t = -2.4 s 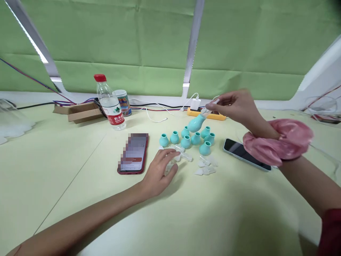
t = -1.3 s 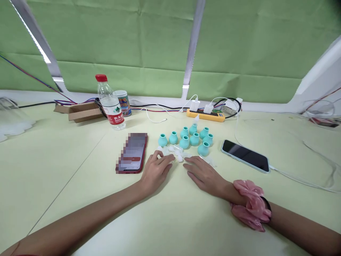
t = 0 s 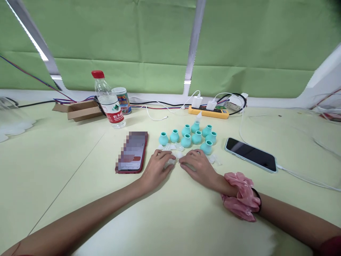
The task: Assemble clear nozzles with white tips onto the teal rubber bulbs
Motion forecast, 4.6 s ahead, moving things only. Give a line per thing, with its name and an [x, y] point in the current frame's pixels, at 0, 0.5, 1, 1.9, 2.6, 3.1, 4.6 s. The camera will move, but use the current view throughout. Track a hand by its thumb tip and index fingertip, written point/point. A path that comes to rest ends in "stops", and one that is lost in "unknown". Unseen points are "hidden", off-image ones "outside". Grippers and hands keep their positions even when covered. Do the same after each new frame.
left hand: [172, 165]/[176, 161] [176, 168]/[176, 164] [176, 173]/[178, 163] [176, 173]/[180, 166] [177, 171]/[179, 163] [175, 170]/[177, 166] [180, 173]/[182, 162]
right hand: [183, 164]/[180, 163] [183, 163]/[182, 163] [184, 167]/[180, 168] [182, 170]/[181, 170] [181, 170]/[179, 166] [182, 171]/[180, 166] [186, 170]/[185, 172]

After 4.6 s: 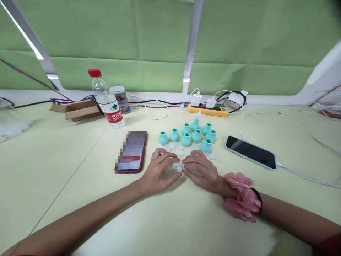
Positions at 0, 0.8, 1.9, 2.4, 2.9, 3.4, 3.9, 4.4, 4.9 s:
teal rubber bulb: [206, 146] [206, 146] [207, 145] [206, 153] [206, 172] [202, 172] [199, 183] [170, 181] [170, 181]
clear plastic nozzle: [178, 167] [178, 172] [173, 164] [180, 163] [185, 170] [185, 173] [184, 173] [174, 160] [181, 174]
left hand: [180, 173]/[182, 162] [180, 177]/[183, 169] [175, 167]/[178, 158] [179, 173]/[182, 160] [186, 177]/[190, 169] [185, 181]/[192, 171] [191, 185]/[195, 175] [171, 154]/[180, 163] [184, 179]/[184, 176]
right hand: [186, 170]/[185, 171] [186, 176]/[184, 180] [208, 144]/[212, 139] [207, 160]/[213, 150] [201, 170]/[198, 170] [197, 177]/[195, 175] [188, 205]/[182, 187] [188, 156]/[186, 149] [185, 159]/[183, 157]

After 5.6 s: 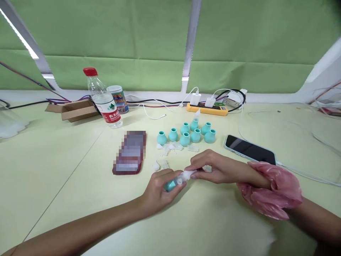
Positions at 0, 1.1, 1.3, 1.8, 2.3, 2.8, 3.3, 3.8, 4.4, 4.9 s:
teal rubber bulb: [171, 186] [230, 133] [223, 115] [204, 121] stops
clear plastic nozzle: [182, 178] [246, 118] [231, 105] [207, 114] stops
clear plastic nozzle: hidden hidden hidden hidden hidden hidden hidden hidden [195, 151] [181, 165]
white nozzle tip: [189, 174] [255, 110] [237, 99] [209, 109] stops
small white valve piece: hidden hidden hidden hidden hidden hidden [178, 156] [179, 168] [178, 172] [174, 164]
left hand: [184, 183]/[186, 179] [178, 185]/[188, 174] [179, 188]/[191, 185] [178, 191]/[188, 189] [181, 192]/[190, 190] [182, 195]/[189, 192] [180, 187]/[184, 184] [177, 173]/[180, 171] [178, 176]/[179, 173] [172, 168]/[176, 164]
right hand: [193, 177]/[189, 181] [255, 103]/[250, 111] [239, 93]/[237, 99] [208, 107]/[211, 110] [203, 168]/[196, 160] [189, 160]/[184, 154] [180, 155]/[181, 159] [177, 169]/[178, 174] [194, 153]/[190, 150] [180, 171]/[179, 163]

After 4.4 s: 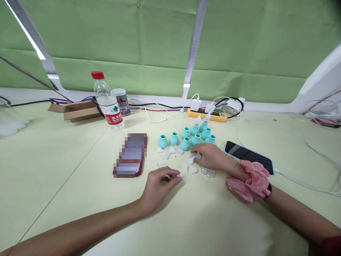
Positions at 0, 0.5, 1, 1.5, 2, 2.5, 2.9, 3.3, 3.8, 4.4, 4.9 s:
teal rubber bulb: [185, 144] [185, 144] [185, 144] [185, 144] [185, 144] [185, 144] [185, 144] [185, 144] [185, 144] [186, 147] [187, 163]
clear plastic nozzle: [196, 155] [184, 169] [180, 173] [180, 174] [182, 173] [183, 170] [182, 175] [183, 181] [179, 179] [177, 172] [168, 162]
small white valve piece: [180, 176] [176, 167] [176, 170] [178, 171] hidden hidden hidden hidden hidden hidden hidden
left hand: [180, 179]/[181, 176] [175, 171]/[178, 167] [174, 171]/[179, 168] [175, 170]/[178, 171] [176, 178]/[184, 171] [174, 168]/[175, 161] [182, 177]/[186, 173] [184, 183]/[184, 179] [184, 184]/[185, 176] [185, 179]/[185, 169] [175, 165]/[173, 157]
right hand: [195, 158]/[191, 155] [183, 175]/[181, 166] [182, 173]/[179, 175] [183, 172]/[180, 176] [183, 170]/[181, 175] [185, 175]/[181, 168] [184, 182]/[177, 172] [183, 188]/[175, 179] [190, 154]/[188, 140] [188, 149]/[190, 144] [185, 169]/[185, 159]

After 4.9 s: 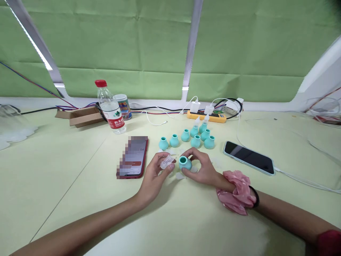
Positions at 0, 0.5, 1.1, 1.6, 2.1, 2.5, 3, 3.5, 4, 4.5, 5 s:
teal rubber bulb: [185, 164] [185, 173] [191, 171] [191, 173] [191, 175] [191, 171] [193, 176] [193, 176] [193, 176] [190, 180] [192, 179]
clear plastic nozzle: [167, 162] [169, 159] [177, 168] [177, 172] [180, 175] [182, 168] [184, 172] [183, 172] [182, 171] [179, 175] [181, 174]
white nozzle tip: hidden hidden hidden hidden hidden hidden hidden [166, 165] [173, 164] [173, 171] [175, 169]
left hand: [174, 165]/[172, 157] [172, 162]/[169, 157] [179, 168]/[178, 165] [178, 174]/[181, 168] [180, 179]/[187, 175] [170, 164]/[176, 152] [169, 170]/[173, 157] [165, 170]/[165, 167] [174, 166]/[175, 161] [171, 172]/[175, 166] [173, 171]/[176, 166]
right hand: [184, 169]/[184, 160] [182, 179]/[179, 169] [186, 173]/[184, 168] [185, 176]/[183, 172] [185, 186]/[184, 181] [181, 177]/[183, 176] [181, 179]/[183, 178] [180, 179]/[183, 178] [180, 178]/[183, 178] [179, 182]/[183, 183] [179, 182]/[181, 179]

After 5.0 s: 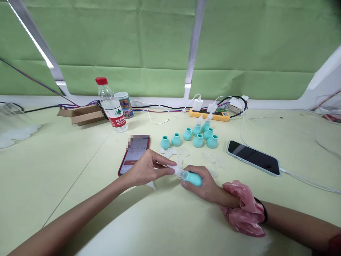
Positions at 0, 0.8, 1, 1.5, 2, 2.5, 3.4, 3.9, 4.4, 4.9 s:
teal rubber bulb: [194, 179] [176, 127] [177, 128] [179, 131] stops
clear plastic nozzle: [183, 174] [175, 120] [177, 121] [180, 124] stops
white nozzle tip: [177, 170] [175, 115] [177, 116] [180, 120] stops
white nozzle tip: hidden [182, 175] [182, 175] [182, 175] [182, 175] [183, 177] [184, 183] [190, 191] stops
left hand: [175, 172]/[178, 166] [146, 187]/[154, 193] [162, 181]/[168, 182] [168, 178]/[179, 168] [181, 175]/[182, 158] [188, 169]/[184, 151] [178, 158]/[184, 156] [183, 162]/[183, 152] [182, 161]/[184, 153] [183, 165]/[187, 157]
right hand: [181, 183]/[183, 180] [171, 119]/[172, 117] unknown

